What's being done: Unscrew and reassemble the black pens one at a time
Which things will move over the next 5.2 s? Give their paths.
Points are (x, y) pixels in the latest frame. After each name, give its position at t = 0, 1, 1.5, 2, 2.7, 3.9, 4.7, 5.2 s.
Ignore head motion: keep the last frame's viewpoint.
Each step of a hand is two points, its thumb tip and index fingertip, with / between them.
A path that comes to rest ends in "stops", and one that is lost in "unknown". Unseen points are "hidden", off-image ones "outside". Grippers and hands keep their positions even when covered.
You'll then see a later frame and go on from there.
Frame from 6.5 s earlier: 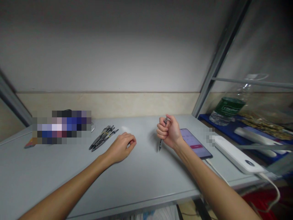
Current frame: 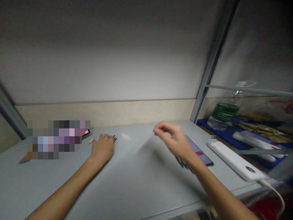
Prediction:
black retractable pen: hidden (137, 139) (137, 145) (138, 142) (138, 138) (137, 141) (137, 137) (137, 137)
left hand: (110, 142)/(111, 141) (131, 142)/(131, 140) (130, 145)/(129, 149) (127, 141)/(128, 143) (129, 141)/(129, 140) (128, 139)/(126, 142) (127, 139)/(126, 141) (126, 137)/(125, 141)
right hand: (154, 133)/(150, 131) (147, 136)/(149, 142) (145, 143)/(145, 150) (148, 140)/(148, 146) (150, 133)/(152, 143) (148, 137)/(148, 147) (149, 136)/(149, 136) (151, 136)/(151, 134)

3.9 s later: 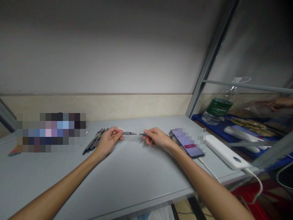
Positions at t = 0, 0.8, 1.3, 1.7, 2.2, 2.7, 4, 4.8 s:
black retractable pen: (133, 134) (133, 130) (132, 129) (132, 130) (133, 127) (133, 125) (133, 128) (133, 132)
left hand: (123, 132)/(122, 134) (123, 131)/(122, 134) (122, 129)/(121, 134) (122, 130)/(121, 133) (120, 128)/(119, 130) (118, 127)/(117, 130) (121, 129)/(120, 132) (123, 132)/(122, 133)
right hand: (143, 129)/(144, 140) (145, 129)/(144, 129) (146, 129)/(146, 127) (143, 131)/(143, 133) (148, 126)/(148, 123) (151, 124)/(150, 121) (147, 128)/(146, 125) (143, 131)/(144, 134)

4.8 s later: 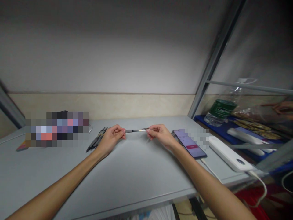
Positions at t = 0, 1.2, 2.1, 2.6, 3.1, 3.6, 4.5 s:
black retractable pen: (136, 131) (138, 132) (137, 131) (138, 133) (139, 132) (139, 132) (145, 131)
left hand: (126, 131)/(124, 132) (127, 132)/(125, 133) (128, 132)/(128, 140) (127, 137)/(131, 133) (130, 134)/(128, 142) (125, 133)/(127, 132) (133, 145)/(138, 143)
right hand: (146, 131)/(146, 133) (148, 126)/(147, 135) (146, 130)/(145, 131) (148, 128)/(154, 136) (150, 126)/(153, 133) (148, 128)/(154, 136) (154, 120)/(155, 126)

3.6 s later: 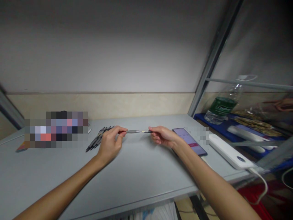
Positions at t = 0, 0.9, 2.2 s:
black retractable pen: (139, 131) (145, 130) (166, 137)
left hand: (124, 132)/(126, 132) (133, 145)/(138, 143) (118, 134)/(115, 129)
right hand: (148, 128)/(154, 135) (154, 119)/(155, 125) (164, 116)/(169, 125)

